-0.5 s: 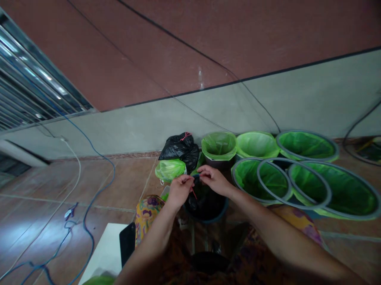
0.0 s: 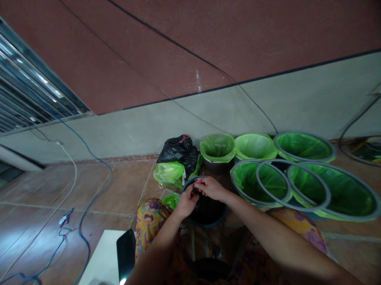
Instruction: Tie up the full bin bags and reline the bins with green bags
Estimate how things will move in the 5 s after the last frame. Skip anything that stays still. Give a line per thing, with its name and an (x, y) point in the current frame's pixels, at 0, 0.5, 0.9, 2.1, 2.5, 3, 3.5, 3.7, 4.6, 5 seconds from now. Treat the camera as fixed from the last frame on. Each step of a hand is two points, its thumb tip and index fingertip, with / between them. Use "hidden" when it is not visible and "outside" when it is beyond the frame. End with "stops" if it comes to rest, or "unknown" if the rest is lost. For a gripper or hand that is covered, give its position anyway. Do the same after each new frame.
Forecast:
left hand: (196, 193)/(199, 187) (197, 187)/(200, 189) (206, 191)/(209, 197) (196, 193)/(200, 191) (198, 195)/(201, 194) (192, 201)/(195, 205) (194, 186)/(194, 189) (201, 195)/(201, 193) (201, 196)/(200, 199) (200, 197)/(197, 197)
right hand: (195, 185)/(198, 191) (202, 194)/(199, 195) (199, 180)/(196, 175) (201, 194)/(198, 195) (203, 194)/(199, 197) (213, 185)/(211, 188) (202, 191)/(203, 195) (200, 193)/(202, 199) (201, 193)/(202, 196) (204, 200)/(204, 202)

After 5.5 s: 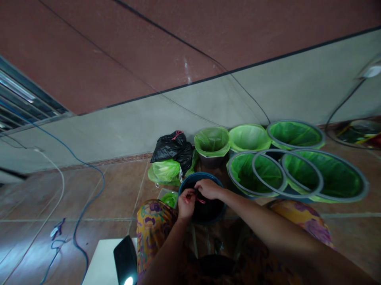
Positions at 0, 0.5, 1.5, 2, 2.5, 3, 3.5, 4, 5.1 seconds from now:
small black bin bag with red drawstring: (205, 207) (205, 206) (205, 207) (204, 207) (204, 207) (203, 204) (201, 197) (158, 166) (145, 179)
left hand: (194, 196)/(195, 192) (195, 195)/(196, 196) (204, 211)/(204, 205) (199, 202)/(200, 193) (204, 203)/(204, 204) (201, 205)/(202, 202) (198, 177)/(201, 176) (150, 143)/(153, 141) (156, 182)/(154, 179)
right hand: (199, 189)/(195, 191) (197, 195)/(195, 198) (209, 209)/(199, 193) (206, 194)/(203, 196) (206, 202)/(199, 194) (204, 190)/(202, 188) (201, 195)/(200, 173) (165, 152)/(164, 152) unknown

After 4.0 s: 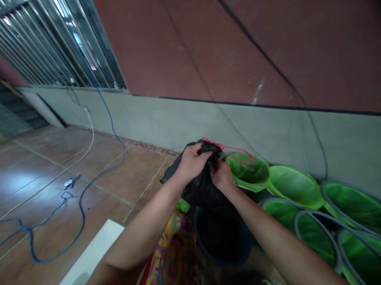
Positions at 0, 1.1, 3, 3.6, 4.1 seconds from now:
small black bin bag with red drawstring: (201, 178) (164, 175) (167, 181) stops
green bin liner: (183, 206) hidden (276, 251) (278, 250) (267, 239)
left hand: (212, 154)/(214, 153) (173, 182)/(171, 178) (229, 259)/(217, 219) (231, 256)/(231, 246) (200, 212)/(198, 206)

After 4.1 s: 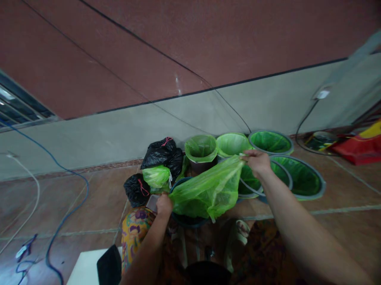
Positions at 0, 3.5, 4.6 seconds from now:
green bin liner: (210, 191) (190, 200) (192, 202)
left hand: (168, 200)/(167, 195) (158, 201)/(159, 201) (169, 189)/(171, 187)
right hand: (240, 157)/(243, 153) (196, 178)/(195, 179) (207, 185)/(205, 182)

